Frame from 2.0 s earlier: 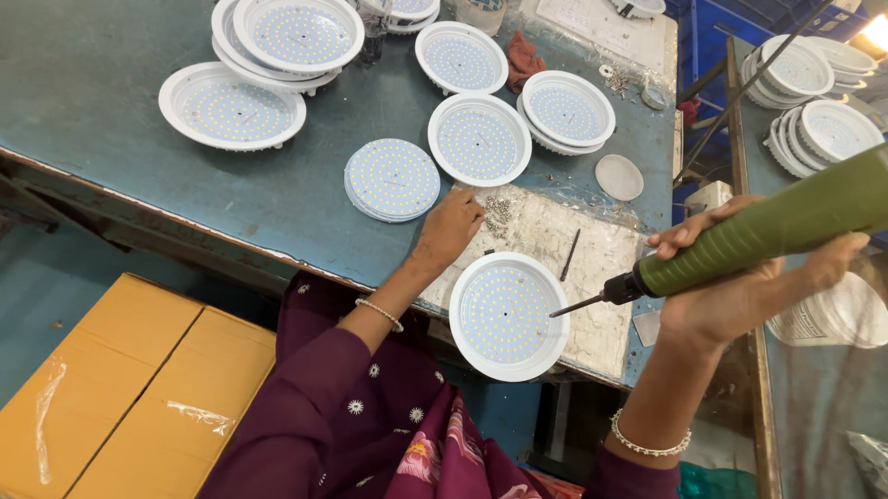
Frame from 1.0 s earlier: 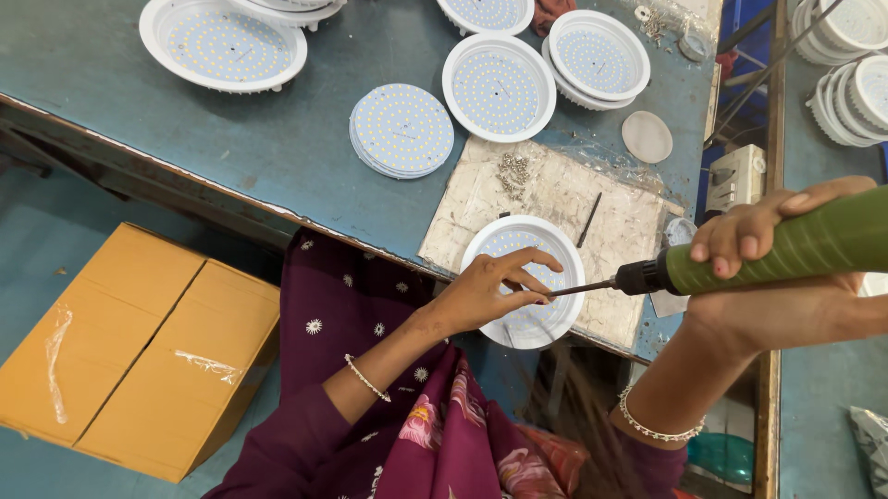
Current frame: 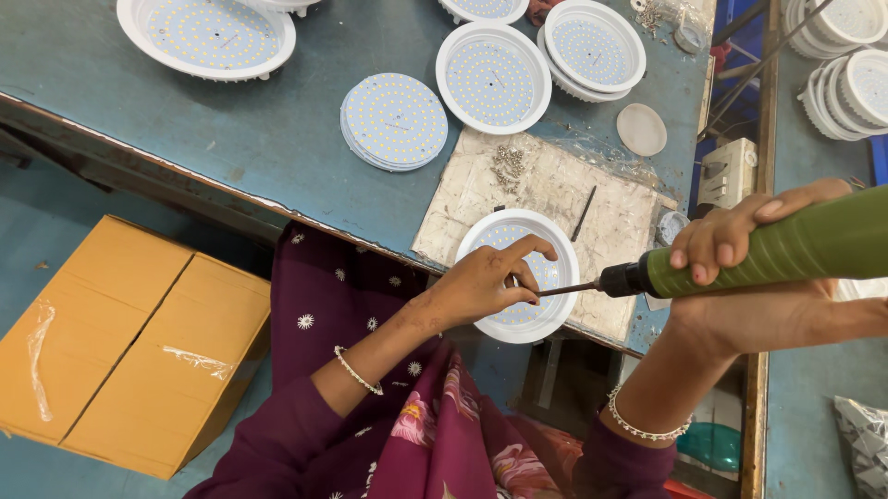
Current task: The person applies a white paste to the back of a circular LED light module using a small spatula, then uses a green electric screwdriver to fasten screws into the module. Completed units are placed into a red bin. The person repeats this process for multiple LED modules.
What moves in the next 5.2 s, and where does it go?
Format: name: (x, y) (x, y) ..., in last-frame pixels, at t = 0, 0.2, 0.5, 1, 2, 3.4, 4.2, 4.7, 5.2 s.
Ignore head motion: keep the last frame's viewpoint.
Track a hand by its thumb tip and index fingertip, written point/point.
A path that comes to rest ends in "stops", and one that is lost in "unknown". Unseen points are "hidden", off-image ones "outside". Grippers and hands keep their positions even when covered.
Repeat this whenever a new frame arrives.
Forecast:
green electric screwdriver: (770, 252) (766, 253) (752, 302) (709, 326) (735, 328) (703, 320) (680, 333) (719, 301) (743, 306)
left hand: (535, 302)/(550, 260) (533, 302)/(553, 263) (519, 284)/(535, 242) (484, 230)/(482, 221) (505, 327)/(500, 316) (484, 238)/(465, 234) (480, 230)/(467, 237) (481, 219)/(467, 217) (496, 168)/(492, 162)
right hand: outside/(759, 250) outside/(750, 255) (862, 396)/(717, 296) (743, 402)/(642, 305) (810, 432)/(688, 318) (747, 394)/(643, 305) (699, 408)/(621, 290) (763, 378)/(656, 292) (814, 386)/(692, 295)

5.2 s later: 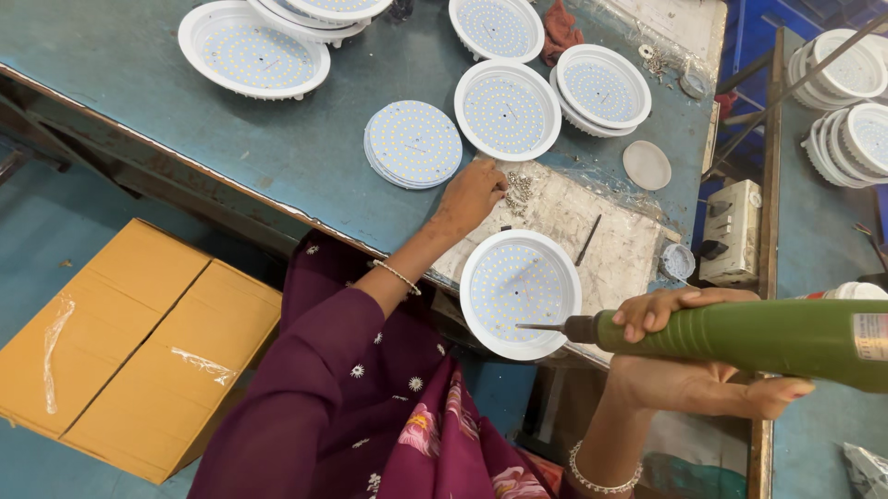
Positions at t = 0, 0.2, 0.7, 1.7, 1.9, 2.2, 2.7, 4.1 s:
green electric screwdriver: (735, 335) (739, 334) (768, 323) (766, 318) (760, 303) (722, 259) (677, 237) (675, 209)
left hand: (504, 195)/(501, 189) (507, 192)/(501, 187) (504, 307)/(500, 294) (507, 321)/(500, 299) (506, 311)/(502, 288) (486, 245)/(474, 242) (492, 240)/(479, 249) (490, 239)/(477, 242)
right hand: (801, 414)/(688, 324) (803, 415)/(687, 325) (887, 421)/(738, 319) (883, 409)/(727, 317) (862, 393)/(716, 300) (756, 322)/(650, 250) (695, 292)/(608, 229) (710, 263)/(606, 208)

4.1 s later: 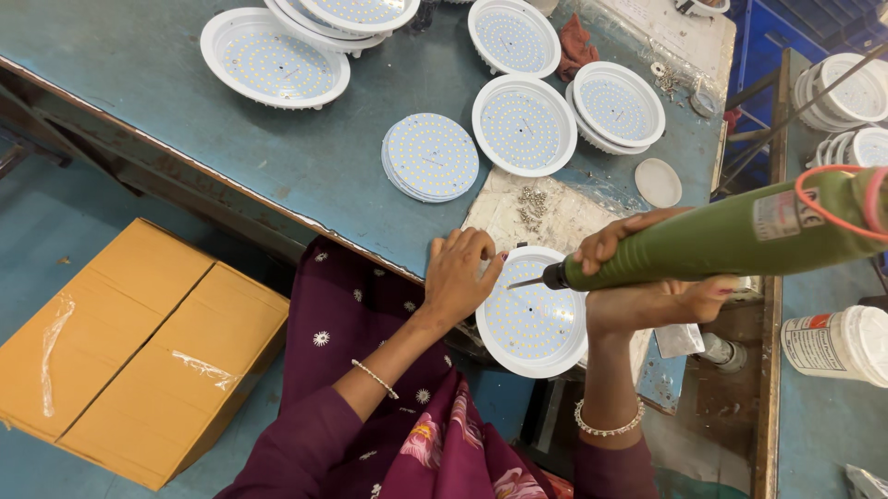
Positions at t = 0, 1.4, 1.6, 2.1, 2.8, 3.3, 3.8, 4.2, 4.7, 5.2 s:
green electric screwdriver: (708, 241) (763, 273) (756, 271) (750, 270) (693, 233) (680, 226) (658, 235) (659, 237) (717, 249) (787, 244)
left hand: (506, 257)/(492, 259) (522, 319)/(505, 312) (522, 321)/(505, 315) (522, 318)/(513, 311) (504, 256)/(487, 266) stops
right hand: (747, 299)/(634, 235) (864, 354)/(707, 272) (855, 356)/(699, 276) (837, 351)/(691, 274) (724, 286)/(622, 232) (715, 277)/(614, 228) (689, 279)/(594, 231) (691, 287)/(594, 230) (749, 309)/(645, 240) (821, 300)/(717, 238)

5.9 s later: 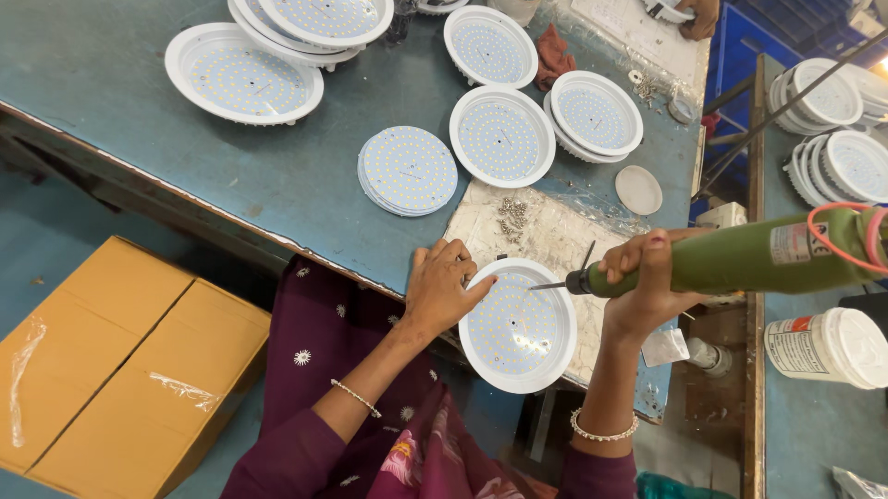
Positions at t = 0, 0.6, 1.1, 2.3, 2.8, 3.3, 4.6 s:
green electric screwdriver: (721, 259) (735, 250) (792, 345) (769, 346) (741, 374) (739, 372) (689, 393)
right hand: (659, 237)/(667, 244) (652, 228)/(664, 237) (709, 309)/(728, 313) (708, 313)/(715, 320) (684, 326)/(701, 338) (687, 326)/(702, 339) (607, 346)/(628, 352)

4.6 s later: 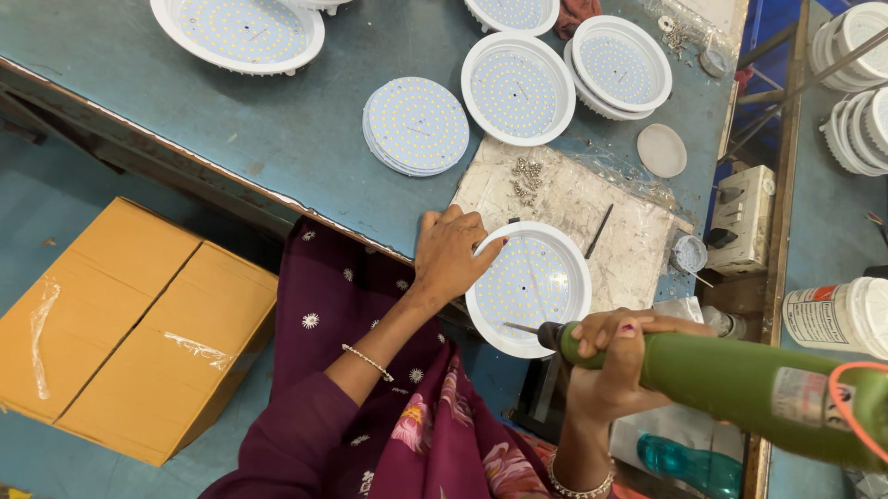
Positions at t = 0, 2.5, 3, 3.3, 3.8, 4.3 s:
green electric screwdriver: (715, 374) outside stops
round white LED module: (527, 290) outside outside hidden hidden hidden
round white LED module: hidden outside outside outside outside (549, 345)
right hand: (628, 321)/(649, 328) outside outside outside outside (590, 329)/(599, 316)

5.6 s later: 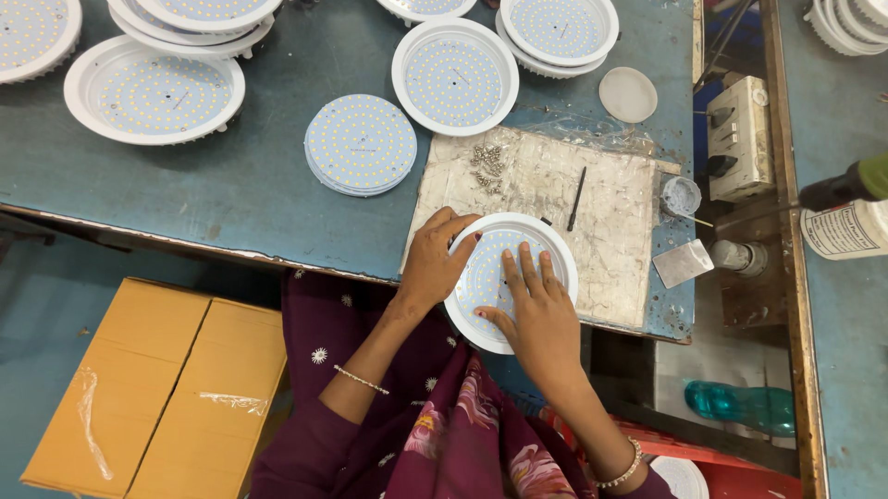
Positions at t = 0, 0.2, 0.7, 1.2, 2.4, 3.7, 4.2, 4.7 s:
right hand: (479, 316)/(508, 255) (494, 321)/(506, 257) (487, 323)/(510, 260) (475, 312)/(522, 262) (474, 280)/(506, 297) (476, 315)/(506, 256) (468, 306)/(513, 256) (465, 296)/(520, 258)

